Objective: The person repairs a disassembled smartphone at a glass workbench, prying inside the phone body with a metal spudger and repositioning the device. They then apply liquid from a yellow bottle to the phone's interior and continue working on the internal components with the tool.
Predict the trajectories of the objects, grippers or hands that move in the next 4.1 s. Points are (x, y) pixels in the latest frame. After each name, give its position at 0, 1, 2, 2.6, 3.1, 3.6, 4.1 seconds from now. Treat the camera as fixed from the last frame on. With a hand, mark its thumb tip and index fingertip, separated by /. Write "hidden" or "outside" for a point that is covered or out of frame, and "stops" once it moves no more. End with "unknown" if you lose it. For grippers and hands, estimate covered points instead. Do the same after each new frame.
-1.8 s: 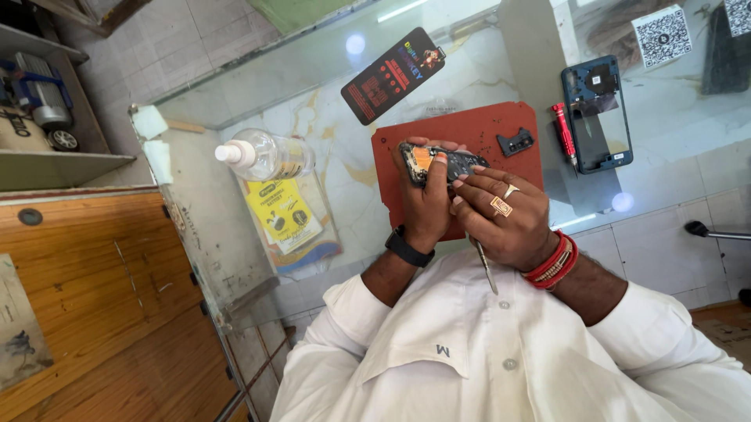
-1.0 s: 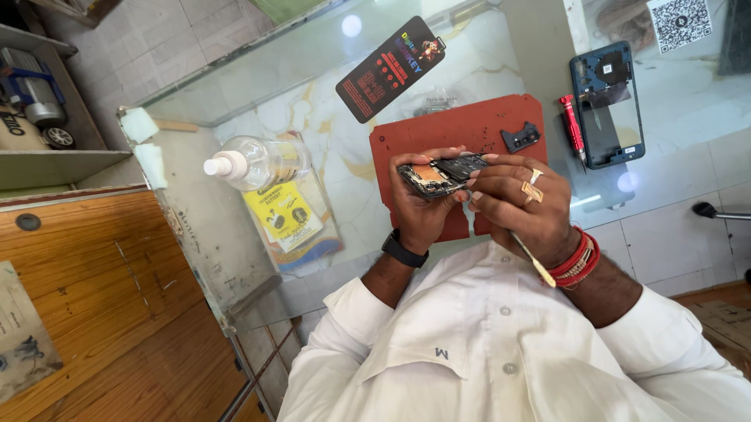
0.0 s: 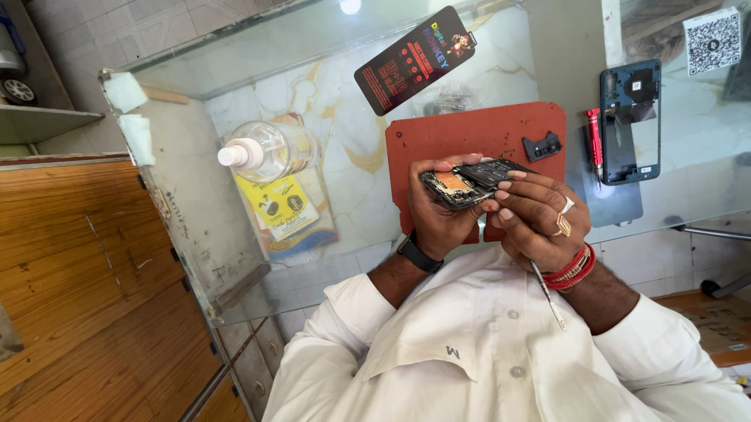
opened smartphone body: (472, 183) (481, 185) (485, 196) (486, 192) (486, 192) (487, 188) (481, 179)
metal spudger: (536, 272) (594, 201) (588, 222) (586, 234) (576, 257) (562, 274) (548, 266)
left hand: (492, 205)/(448, 167) (473, 217)/(454, 157) (476, 231)/(460, 168) (482, 234)/(463, 169) (486, 228)/(465, 167) (488, 225)/(464, 165) (493, 207)/(456, 158)
right hand: (494, 204)/(505, 213) (529, 202)/(535, 198) (524, 222)/(530, 219) (517, 226)/(525, 230) (514, 232)/(527, 230) (507, 225)/(520, 230) (512, 207)/(512, 216)

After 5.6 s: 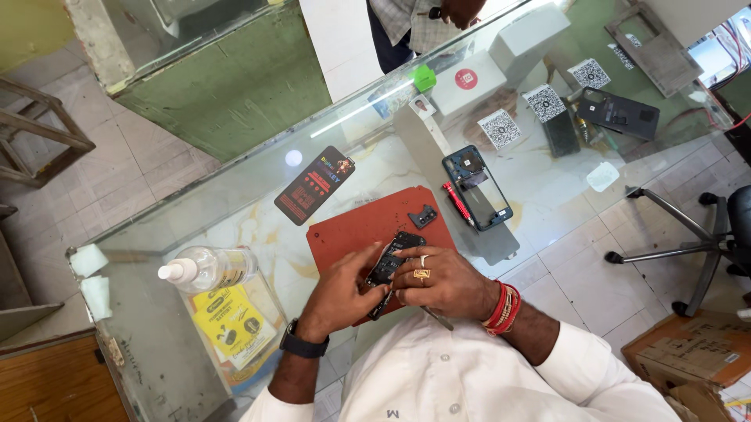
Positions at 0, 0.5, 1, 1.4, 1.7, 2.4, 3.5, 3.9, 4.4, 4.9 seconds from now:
opened smartphone body: (387, 270) (390, 266) (385, 265) (382, 256) (377, 235) (360, 253) (364, 258) (360, 257) (354, 255) (352, 252)
metal spudger: (428, 311) (422, 330) (428, 335) (423, 317) (434, 257) (418, 258) (420, 237) (419, 242) (416, 271) hidden
left hand: (381, 289)/(375, 245) (387, 292)/(397, 214) (393, 289)/(390, 214) (395, 276)/(372, 210) (389, 237)/(357, 215) (349, 259)/(328, 245) (351, 255)/(351, 251) (362, 269)/(363, 265) (362, 261)/(361, 256) (361, 264)/(353, 249)
right hand: (406, 302)/(405, 297) (408, 315)/(412, 308) (406, 310)/(407, 305) (403, 300)/(398, 294) (416, 255)/(413, 263) (391, 259)/(389, 255) (388, 246)/(386, 249) (383, 250)/(383, 251) (379, 268)/(383, 262) (372, 257)/(370, 253)

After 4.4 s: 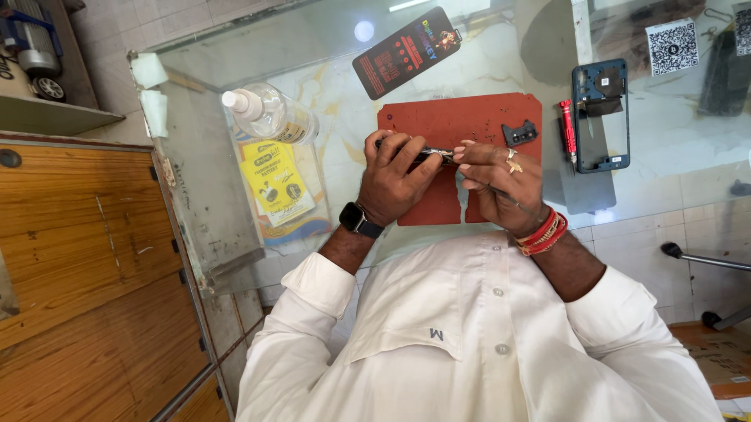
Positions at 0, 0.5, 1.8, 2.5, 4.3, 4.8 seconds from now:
opened smartphone body: (427, 152) (425, 149) (479, 166) outside hidden hidden
metal spudger: (499, 191) hidden (446, 127) (744, 247) hidden hidden
left hand: (432, 162)/(436, 155) (428, 165)/(428, 146) (472, 137)/(464, 143) outside/(747, 285) unknown
right hand: (458, 174)/(465, 169) (452, 160)/(453, 154) (552, 208)/(569, 194) outside outside outside

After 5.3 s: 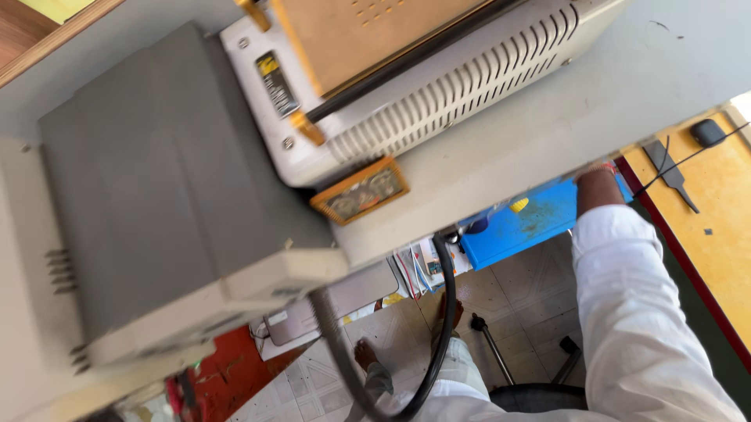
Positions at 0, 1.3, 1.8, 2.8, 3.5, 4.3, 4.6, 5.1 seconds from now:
yellow squeeze bottle: (519, 204) outside outside outside outside outside outside outside
left hand: (253, 408)/(266, 400) outside outside outside outside outside stops
right hand: (564, 93)/(600, 71) outside outside outside outside outside stops

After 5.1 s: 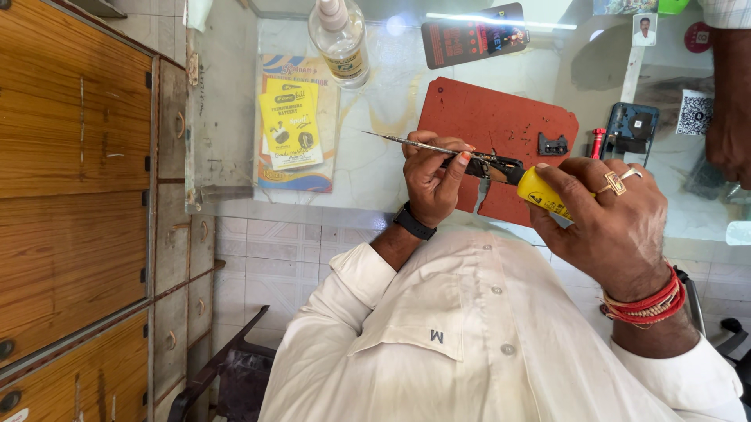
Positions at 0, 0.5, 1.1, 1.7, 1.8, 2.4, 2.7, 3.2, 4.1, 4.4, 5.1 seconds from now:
opened smartphone body: (478, 165) (473, 164) (463, 162) (458, 161) (458, 161) (460, 160) (461, 159) (464, 160) (479, 165) stops
metal spudger: (425, 145) (419, 146) (396, 143) (389, 141) (389, 141) (390, 140) (391, 139) (395, 139) (455, 125) (462, 100) (462, 92)
yellow squeeze bottle: (544, 192) (536, 192) (514, 193) (510, 193) (510, 193) (510, 193) (511, 193) (514, 196) (549, 202) (539, 188) (538, 181)
left hand: (466, 152)/(469, 151) (462, 151)/(465, 151) (446, 148)/(451, 147) stops
right hand: (534, 196)/(543, 168) (528, 195)/(536, 168) (511, 195)/(517, 167) (506, 194)/(513, 167) (507, 195)/(513, 167) (509, 194)/(514, 168) (510, 195)/(514, 168) (514, 198)/(521, 174) (533, 203)/(549, 178) (526, 193)/(542, 164) (527, 189)/(541, 157)

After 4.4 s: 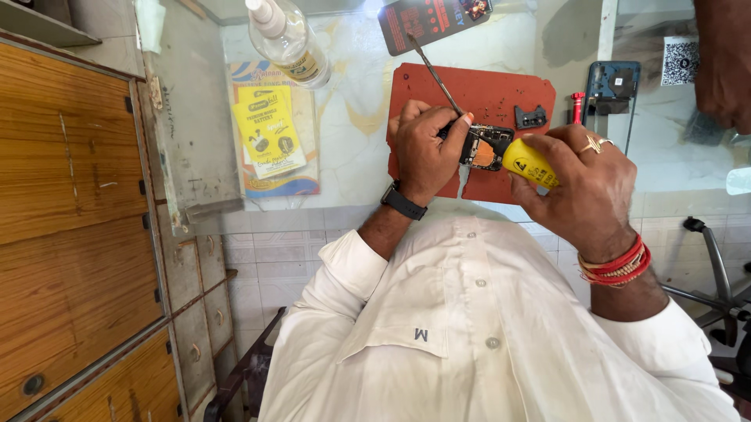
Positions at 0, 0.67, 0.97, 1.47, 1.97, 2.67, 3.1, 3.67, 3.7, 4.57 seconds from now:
opened smartphone body: (469, 144) (471, 146) (471, 146) (470, 148) (475, 143) (493, 140) (496, 142) (469, 143) (469, 143) (469, 149)
metal spudger: (438, 80) (437, 71) (434, 70) (437, 75) (451, 93) (451, 105) (460, 124) (455, 122) (458, 124) (544, 174)
yellow squeeze bottle: (529, 163) (528, 156) (525, 155) (522, 155) (524, 152) (706, 147) (698, 134) stops
left hand: (468, 117)/(463, 126) (469, 114)/(461, 126) (468, 114)/(460, 126) (471, 116)/(461, 125) (475, 117)/(467, 118) (490, 122)/(490, 123) (493, 129)/(492, 132) (481, 133)/(482, 133) (482, 132)/(482, 131) (454, 144)/(472, 135)
right hand: (516, 170)/(528, 138) (516, 166)/(526, 131) (515, 165)/(524, 131) (512, 160)/(518, 131) (522, 171)/(533, 131) (685, 141)/(745, 125) (680, 148)/outside (475, 137)/(478, 126) (479, 135)/(482, 127) (500, 162)/(511, 163)

